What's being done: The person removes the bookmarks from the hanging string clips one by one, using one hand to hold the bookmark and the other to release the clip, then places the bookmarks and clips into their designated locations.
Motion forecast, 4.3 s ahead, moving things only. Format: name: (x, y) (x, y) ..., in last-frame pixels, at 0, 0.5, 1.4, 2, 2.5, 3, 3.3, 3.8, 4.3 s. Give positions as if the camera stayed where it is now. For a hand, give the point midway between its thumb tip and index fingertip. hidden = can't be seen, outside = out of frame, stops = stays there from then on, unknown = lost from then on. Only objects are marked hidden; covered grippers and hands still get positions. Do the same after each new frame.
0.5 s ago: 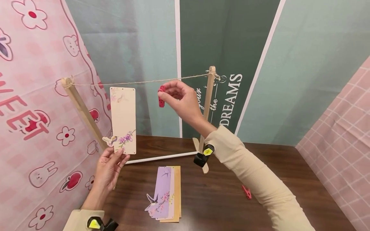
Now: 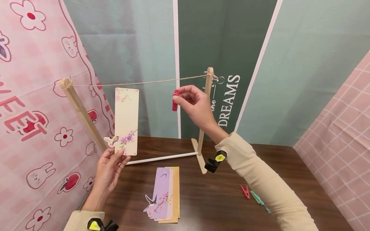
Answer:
cream floral bookmark: (127, 121) (131, 124) (136, 130) (138, 134) (140, 137) (142, 141) (143, 144) (146, 148) (151, 155)
red clothespin: (175, 101) (192, 105) (223, 116) (239, 122) (249, 130) (258, 139) (261, 145) (262, 153) (264, 162)
left hand: (121, 151) (123, 154) (128, 161) (130, 165) (132, 168) (135, 172) (135, 175) (138, 179) (143, 185)
right hand: (179, 94) (197, 98) (229, 110) (247, 117) (257, 126) (266, 136) (269, 142) (272, 150) (274, 158)

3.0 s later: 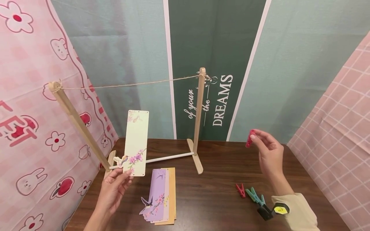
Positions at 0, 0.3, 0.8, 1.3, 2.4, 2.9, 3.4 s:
cream floral bookmark: (136, 142) (136, 146) (140, 150) (145, 157) (152, 177) (156, 187) (155, 190)
red clothespin: (250, 138) (254, 144) (255, 151) (258, 160) (263, 168) (265, 171) (265, 176)
left hand: (129, 174) (129, 177) (132, 181) (137, 187) (144, 205) (147, 211) (149, 216)
right hand: (258, 135) (261, 140) (265, 148) (267, 156) (270, 168) (272, 172) (271, 177)

